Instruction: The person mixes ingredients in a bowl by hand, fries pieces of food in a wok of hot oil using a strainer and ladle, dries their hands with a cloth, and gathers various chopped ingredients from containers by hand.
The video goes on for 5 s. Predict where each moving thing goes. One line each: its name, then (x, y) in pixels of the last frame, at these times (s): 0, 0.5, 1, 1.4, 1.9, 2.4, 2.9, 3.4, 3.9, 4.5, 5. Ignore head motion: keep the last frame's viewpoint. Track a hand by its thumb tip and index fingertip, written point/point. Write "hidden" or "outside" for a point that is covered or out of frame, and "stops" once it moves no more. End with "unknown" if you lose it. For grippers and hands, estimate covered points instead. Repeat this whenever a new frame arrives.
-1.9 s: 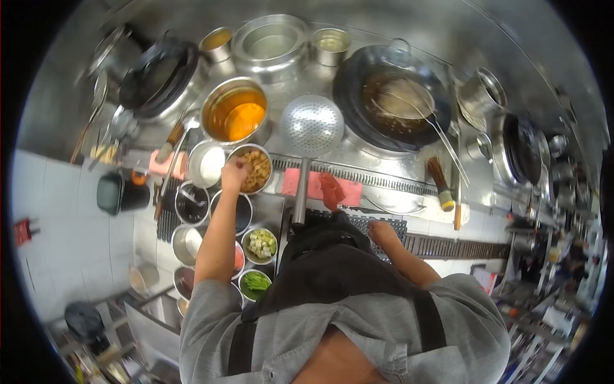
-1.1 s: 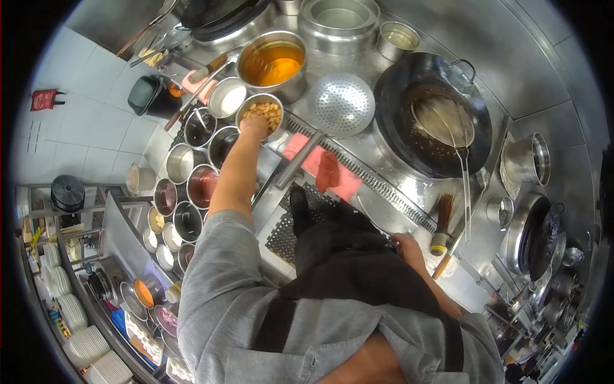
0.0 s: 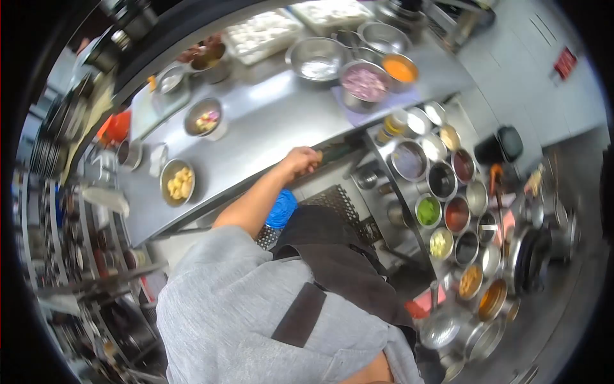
handful of golden fried food pieces: (318, 156) (208, 121) hidden hidden hidden hidden hidden hidden hidden hidden hidden
left hand: (319, 155)/(317, 157) (258, 106)/(258, 95) (408, 255)/(415, 253) (441, 303)/(445, 303) (487, 336)/(488, 336) (482, 343)/(481, 341) (479, 334)/(480, 333) (461, 333)/(465, 333) (434, 301)/(437, 301) (388, 266)/(387, 265) (370, 248)/(369, 246)
right hand: (390, 287)/(391, 286) (379, 246)/(380, 245) (360, 321)/(359, 321) (326, 323)/(324, 322) (344, 332)/(340, 328) (337, 323)/(335, 321) (332, 341)/(330, 339) outside outside outside outside

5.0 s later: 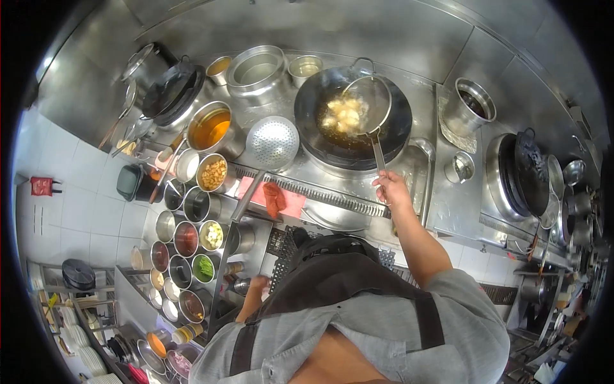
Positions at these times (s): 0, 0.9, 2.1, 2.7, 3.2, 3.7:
wire mesh strainer with long handle: (367, 110) (342, 122) (368, 89) (428, 108) (485, 104) (480, 102)
left hand: (268, 279)/(269, 278) (274, 269)/(274, 272) (273, 285)/(274, 285) (273, 260)/(273, 259) (272, 273)/(271, 271) (281, 259)/(283, 260)
right hand: (381, 176)/(380, 171) (402, 202)/(399, 191) (394, 151)/(392, 148) (453, 161)/(451, 157) (489, 146)/(487, 149) (416, 246)/(426, 237)

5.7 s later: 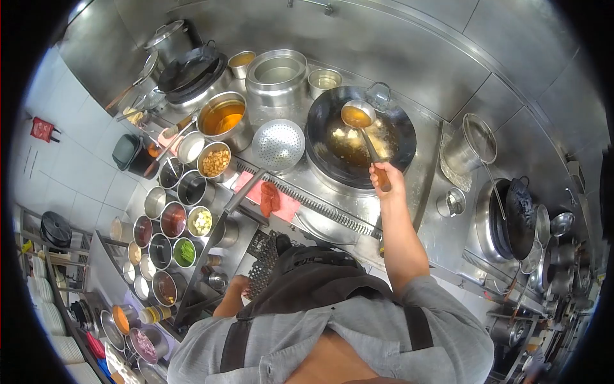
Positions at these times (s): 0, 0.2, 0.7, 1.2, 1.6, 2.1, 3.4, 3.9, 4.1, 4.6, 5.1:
steel ladle with wooden handle: (367, 142) (384, 135) (477, 140) (494, 150) (410, 171) (385, 184) (498, 150) (423, 218) (421, 221) (411, 225) (411, 225)
dark grey cloth: hidden hidden hidden hidden hidden hidden hidden (308, 251) (317, 255) (306, 252) (321, 247)
left hand: (251, 284)/(250, 282) (254, 267)/(254, 266) (256, 275)/(255, 279) (261, 266)/(260, 269) (261, 269)/(261, 268) (262, 275)/(262, 276) (270, 270)/(264, 271) (302, 238)/(296, 227) (314, 245)/(311, 239) (286, 264)/(287, 259) (319, 241)/(321, 238)
right hand: (378, 161)/(377, 163) (394, 153)/(390, 155) (472, 154)/(470, 155) (479, 195)/(487, 187) (423, 233)/(428, 217) (401, 218)/(396, 214) (482, 202)/(493, 190) (405, 264)/(418, 250) (410, 269)/(421, 254) (385, 249)/(385, 245) (325, 252)/(328, 252)

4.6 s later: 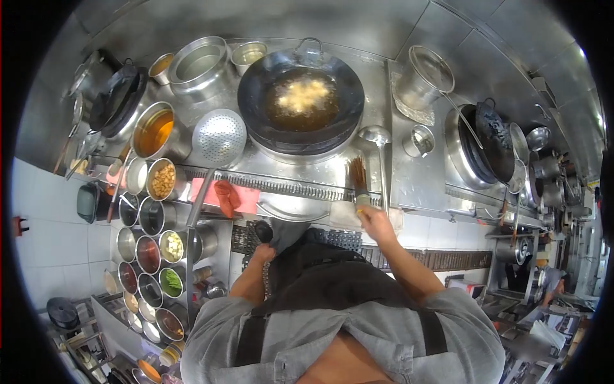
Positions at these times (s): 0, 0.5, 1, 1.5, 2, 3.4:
left hand: (270, 253)/(270, 248) (288, 226)/(290, 222) (282, 242)/(282, 239) (223, 276)/(222, 271) (238, 274)/(238, 269) (224, 298)/(223, 292)
right hand: (361, 213)/(360, 207) (299, 234)/(303, 233) (301, 257)/(299, 246) (375, 283)/(378, 283) (323, 235)/(326, 233) (334, 237)/(335, 233)

